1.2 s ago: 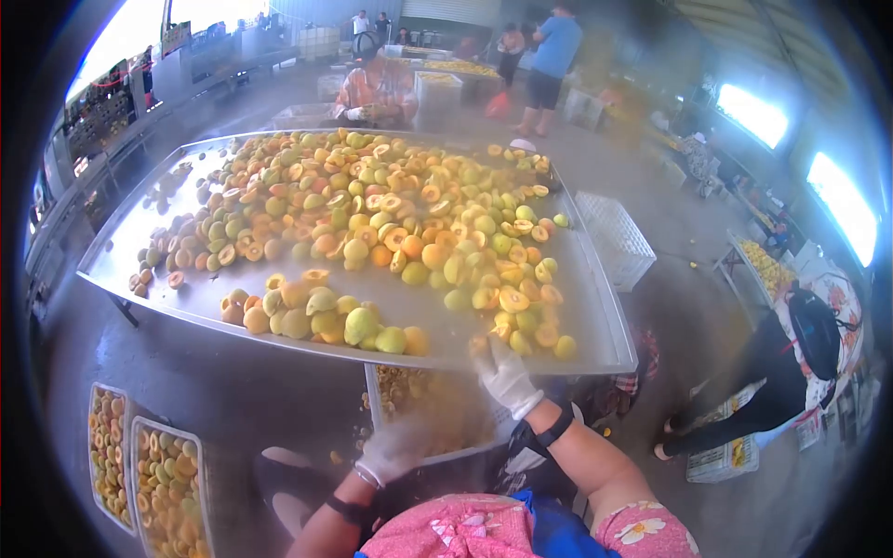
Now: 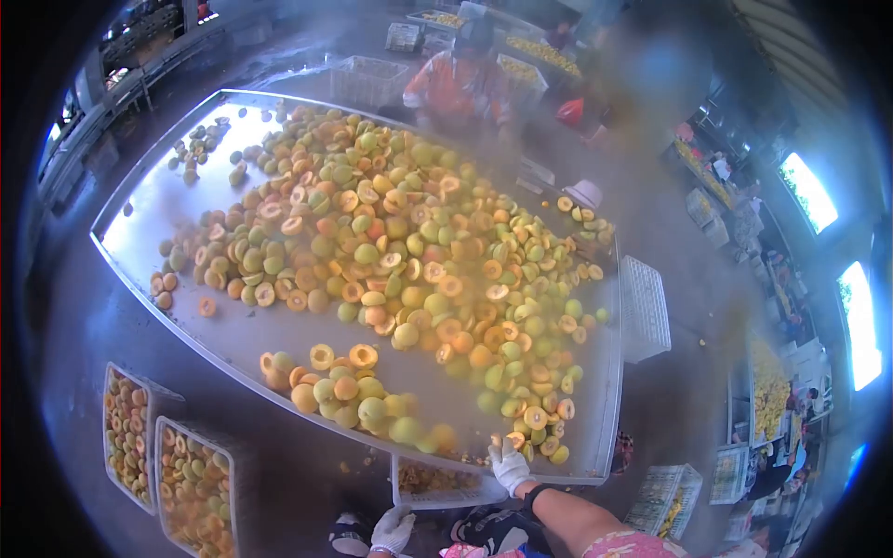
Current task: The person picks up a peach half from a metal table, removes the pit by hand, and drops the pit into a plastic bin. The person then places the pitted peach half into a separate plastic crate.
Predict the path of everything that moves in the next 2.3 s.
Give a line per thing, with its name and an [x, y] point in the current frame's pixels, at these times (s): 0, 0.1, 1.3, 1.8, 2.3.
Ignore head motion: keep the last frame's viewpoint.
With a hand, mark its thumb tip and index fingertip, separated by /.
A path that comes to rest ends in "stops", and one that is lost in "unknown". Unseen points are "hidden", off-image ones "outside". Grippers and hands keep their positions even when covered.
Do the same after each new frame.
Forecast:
left hand: [409, 519]/[405, 507] [376, 528]/[372, 516] outside outside unknown
right hand: [489, 449]/[498, 441] [495, 453]/[504, 443] [213, 448]/[232, 438] [177, 490]/[187, 485] unknown

